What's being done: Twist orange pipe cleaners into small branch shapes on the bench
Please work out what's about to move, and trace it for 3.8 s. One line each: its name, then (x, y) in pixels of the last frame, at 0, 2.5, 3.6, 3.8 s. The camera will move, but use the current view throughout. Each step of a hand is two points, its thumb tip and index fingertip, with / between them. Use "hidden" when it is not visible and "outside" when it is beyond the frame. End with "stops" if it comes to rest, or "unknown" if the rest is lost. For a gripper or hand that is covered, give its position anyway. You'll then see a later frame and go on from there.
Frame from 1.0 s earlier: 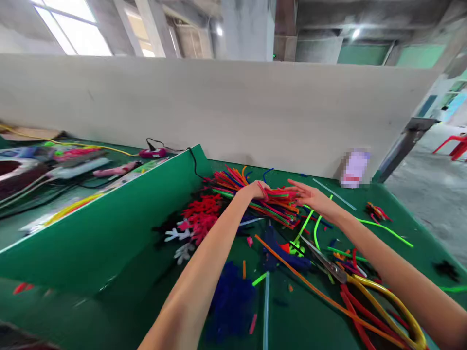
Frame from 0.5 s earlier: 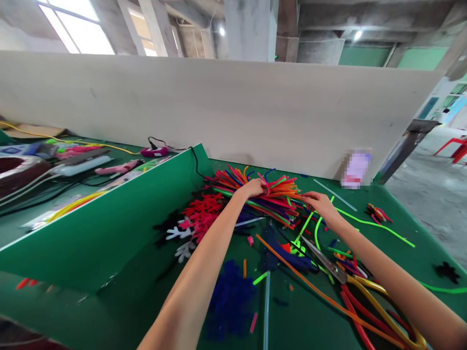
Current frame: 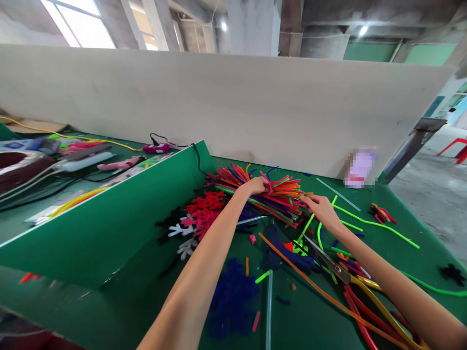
right hand: (301, 197)/(302, 208) (319, 216)/(316, 217) (299, 200)/(300, 203) (298, 196)/(299, 196)

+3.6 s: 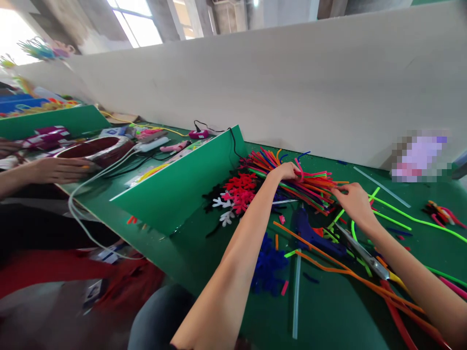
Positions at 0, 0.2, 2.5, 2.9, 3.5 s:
orange pipe cleaner: (314, 182) (314, 181) (401, 274) stops

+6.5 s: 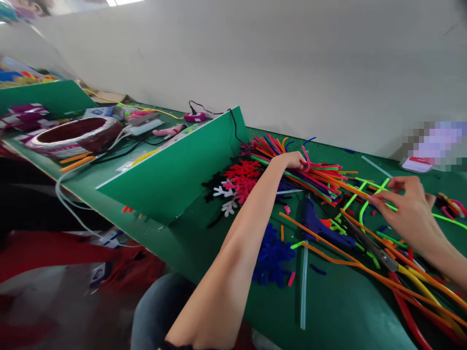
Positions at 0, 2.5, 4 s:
orange pipe cleaner: (336, 182) (393, 284) (393, 284)
left hand: (309, 169)/(307, 168) (299, 169)/(309, 164) (297, 169)/(304, 171)

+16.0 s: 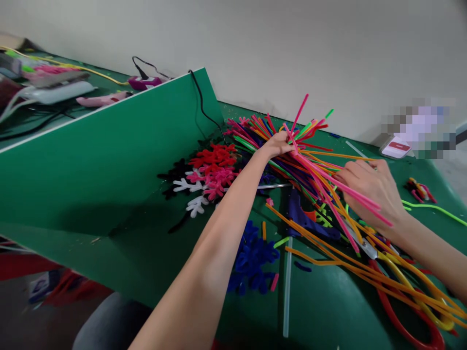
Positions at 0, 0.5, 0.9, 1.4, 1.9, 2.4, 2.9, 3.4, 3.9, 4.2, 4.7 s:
orange pipe cleaner: (325, 165) (362, 212) (392, 251) hidden hidden hidden hidden hidden hidden hidden hidden

